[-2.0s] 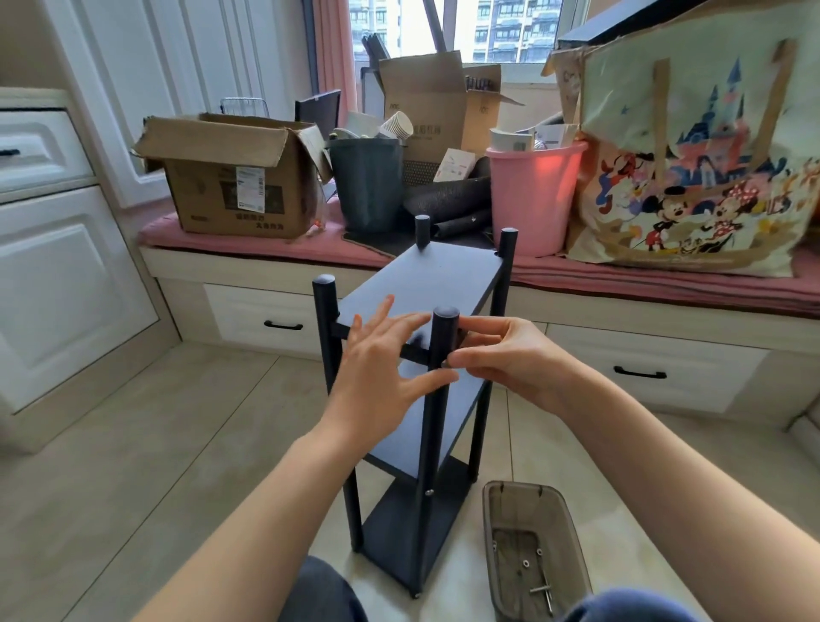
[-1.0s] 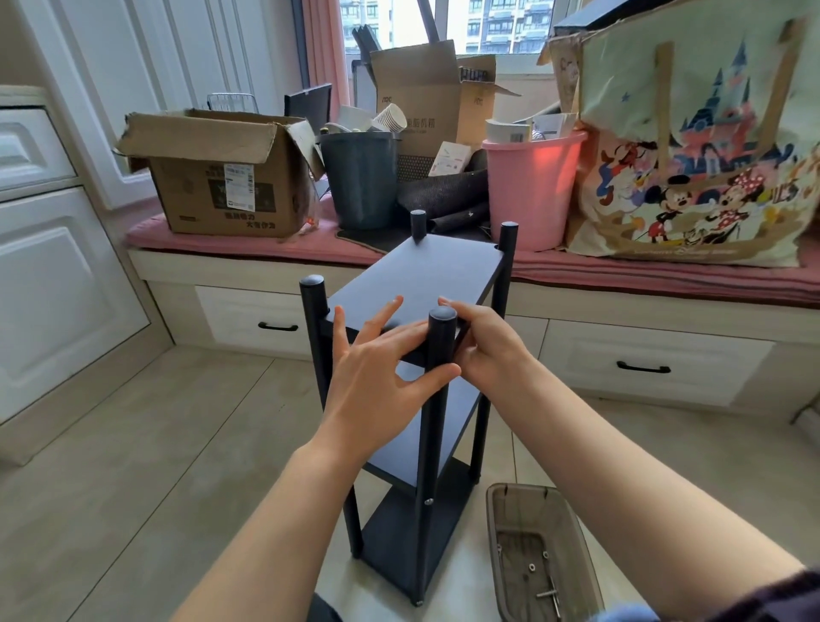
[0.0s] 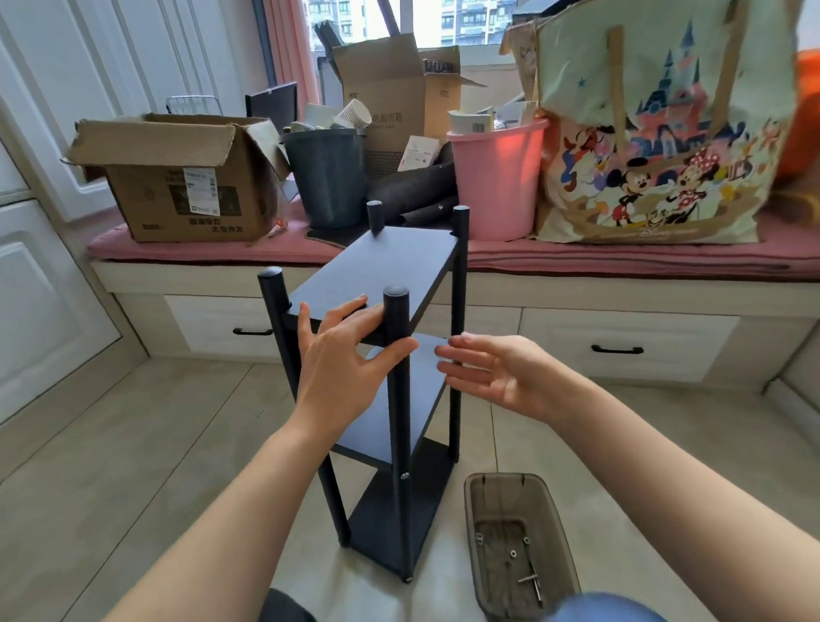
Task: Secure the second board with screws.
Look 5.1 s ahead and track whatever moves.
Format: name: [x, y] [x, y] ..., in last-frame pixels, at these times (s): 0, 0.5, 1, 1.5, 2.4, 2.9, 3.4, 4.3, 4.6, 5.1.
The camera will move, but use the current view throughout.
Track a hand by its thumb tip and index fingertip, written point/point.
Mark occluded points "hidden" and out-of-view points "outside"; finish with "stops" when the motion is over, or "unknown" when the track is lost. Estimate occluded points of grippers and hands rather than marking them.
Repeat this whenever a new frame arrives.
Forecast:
black three-tier shelf rack: [384, 404] [427, 381] [442, 370] [439, 371] [440, 370] [419, 383] [392, 391] [205, 443] [197, 473] [230, 482]
small silver nut: hidden hidden hidden hidden [503, 484] [471, 397] hidden hidden hidden hidden
left hand: [412, 334]/[399, 302] [442, 316]/[424, 293] [448, 315]/[435, 295] [448, 315]/[439, 296] [452, 313]/[441, 291] [445, 314]/[430, 292] [437, 316]/[415, 287] [85, 393]/[88, 390] [57, 490]/[59, 480] [97, 562]/[112, 553]
right hand: [457, 341]/[447, 347] [504, 461]/[498, 460] [491, 535]/[491, 534] [488, 529]/[485, 535] [506, 487]/[506, 489] [475, 389]/[469, 392] [422, 357]/[406, 372] [193, 399]/[192, 409] [159, 459]/[161, 467] [175, 512]/[176, 517]

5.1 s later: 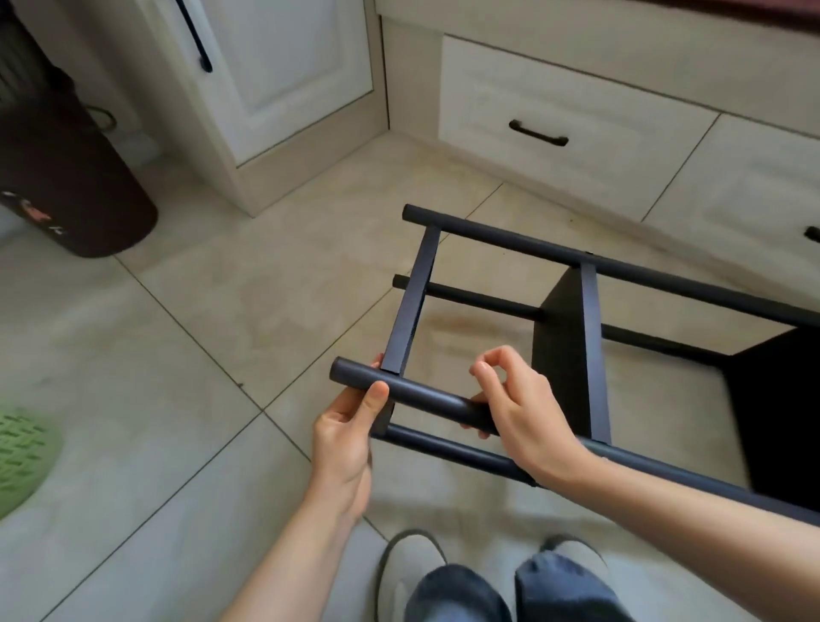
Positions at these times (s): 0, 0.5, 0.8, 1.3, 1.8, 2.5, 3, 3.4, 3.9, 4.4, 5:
black three-tier shelf rack: [570, 372] [553, 379] [552, 376] [561, 372] [570, 376] [565, 374] [563, 369] stops
left hand: [384, 390]/[387, 373] [381, 422]/[387, 402] [389, 430]/[381, 405] [398, 439]/[406, 359] [410, 454]/[417, 396] [404, 473]/[404, 428] stops
right hand: [473, 367]/[472, 374] [464, 394]/[461, 396] [464, 398]/[461, 402] [471, 399]/[470, 408] [480, 416]/[479, 435] [433, 424]/[428, 430] [398, 442]/[398, 447] [394, 444]/[398, 446] stops

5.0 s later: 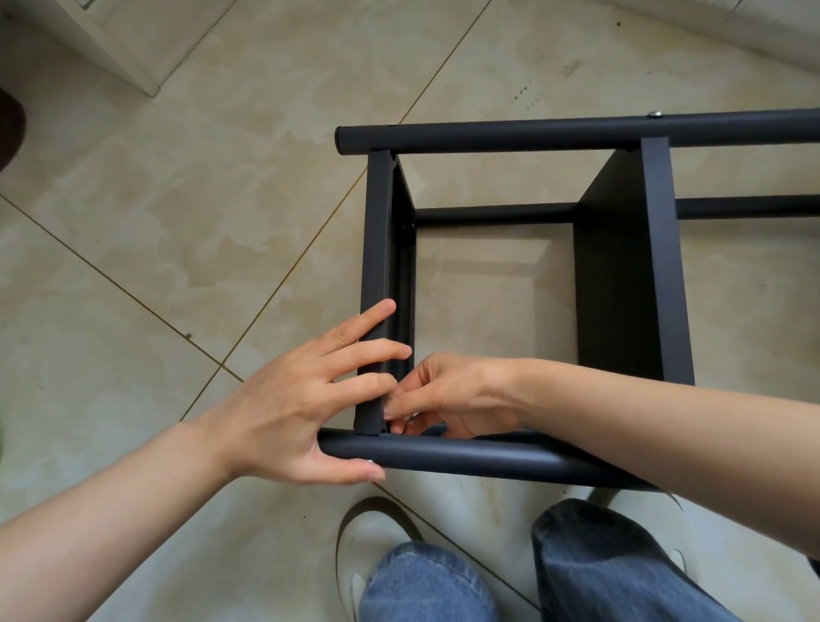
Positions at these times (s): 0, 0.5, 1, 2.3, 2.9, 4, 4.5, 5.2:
black three-tier shelf rack: [630, 280] [630, 278] [629, 279] [631, 277] [631, 278] [630, 278] [634, 284] [670, 324]
left hand: [395, 460]/[392, 393] [396, 458]/[389, 393] [398, 458]/[390, 394] [397, 457]/[389, 394] [397, 457]/[391, 395] [396, 459]/[390, 392] [393, 457]/[399, 384] [400, 438]/[351, 413]
right hand: [374, 418]/[382, 430] [378, 416]/[389, 432] [379, 420]/[389, 429] [381, 421]/[391, 428] [375, 422]/[383, 430] [379, 424]/[392, 430] [394, 414]/[385, 418] [585, 463]/[543, 422]

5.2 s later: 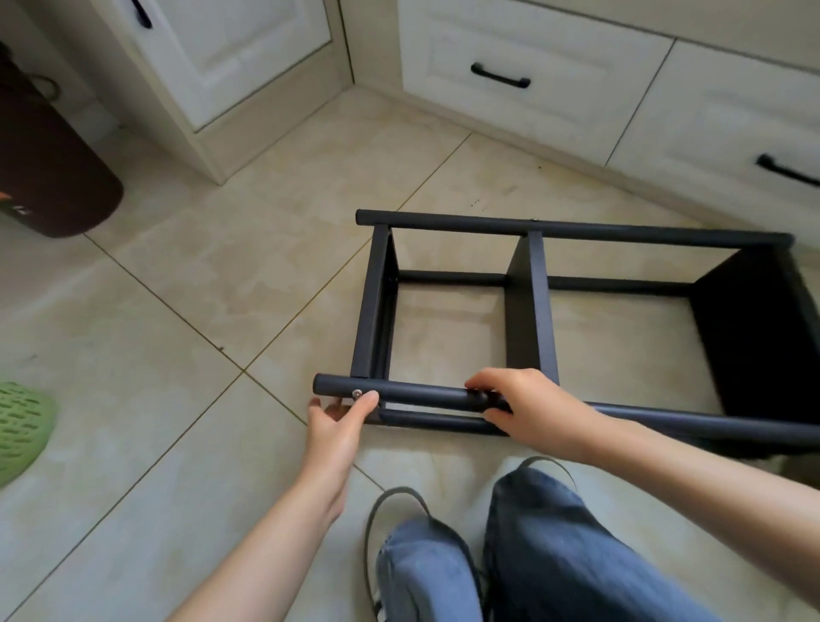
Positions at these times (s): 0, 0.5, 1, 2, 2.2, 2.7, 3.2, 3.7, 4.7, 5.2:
black three-tier shelf rack: [532, 327] [535, 318] [583, 257] outside outside outside outside outside outside outside
left hand: [374, 398]/[343, 389] [385, 358]/[370, 366] [411, 201]/[382, 191] unknown
right hand: [484, 406]/[463, 386] [489, 393]/[465, 376] [534, 307]/[510, 281] outside outside [784, 267]/[812, 241] [721, 232]/[730, 206] outside outside unknown

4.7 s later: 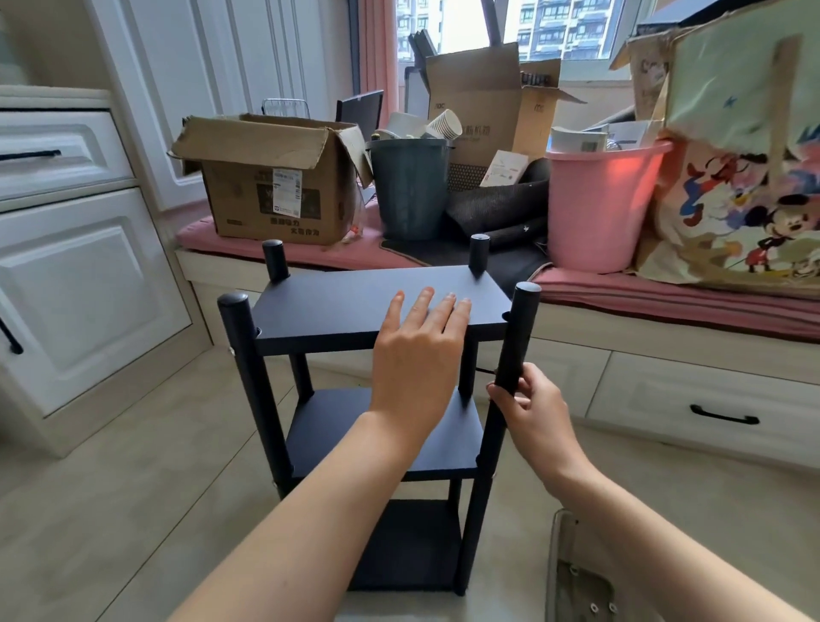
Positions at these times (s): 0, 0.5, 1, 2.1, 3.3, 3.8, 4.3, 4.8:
black three-tier shelf rack: [382, 433] [436, 458] [441, 457] [455, 466] [445, 492] [444, 493] [434, 491] [427, 491]
left hand: [437, 340]/[453, 305] [492, 346]/[512, 314] [506, 353]/[520, 321] [488, 373]/[511, 343] [478, 376]/[485, 308] [468, 347]/[493, 290] [443, 405]/[461, 351] [444, 406]/[464, 350]
right hand: [492, 382]/[493, 378] [541, 443]/[530, 415] [538, 440]/[527, 415] [569, 417]/[550, 392] [508, 408]/[515, 380] [499, 429]/[504, 402] [493, 430]/[497, 403] [476, 445]/[486, 411]

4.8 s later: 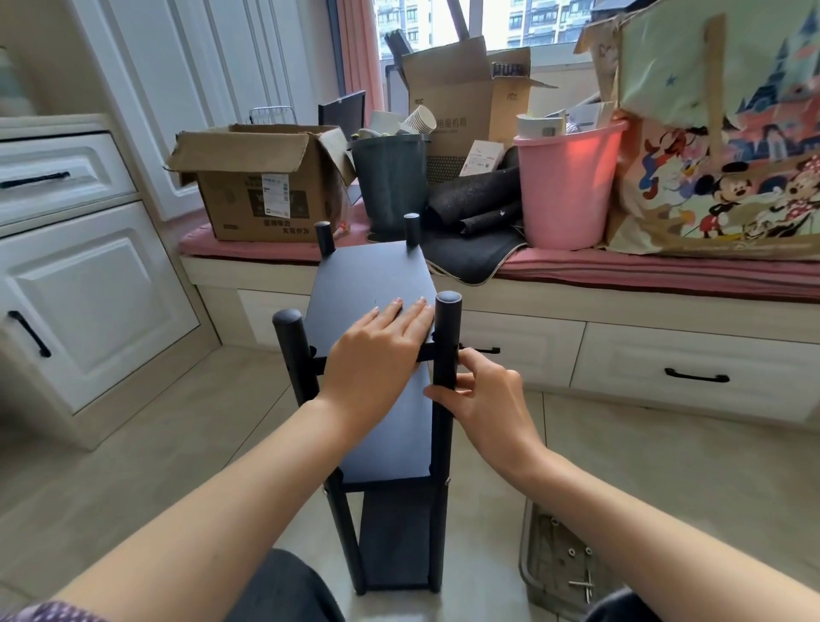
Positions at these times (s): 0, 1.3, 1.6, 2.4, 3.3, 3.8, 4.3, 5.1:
black three-tier shelf rack: [387, 430] [436, 399] [448, 398] [449, 396] [441, 395] [420, 397] [404, 399] [400, 407]
translucent gray plastic container: [570, 554] [570, 554] [578, 539] [522, 529] stops
long silver screw: hidden hidden hidden hidden hidden [491, 403] [507, 313] [504, 324]
left hand: [401, 363]/[414, 315] [475, 336]/[439, 311] [478, 331]/[441, 311] [479, 330]/[439, 314] [481, 330]/[443, 312] [461, 340]/[448, 310] [444, 332]/[445, 341] [481, 360]/[459, 336]
right hand: [426, 391]/[434, 363] [549, 520]/[551, 518] [520, 518]/[543, 550] [521, 543]/[513, 545] [512, 532]/[502, 521] [491, 402]/[491, 403] [516, 325]/[508, 313] [514, 336]/[510, 325]

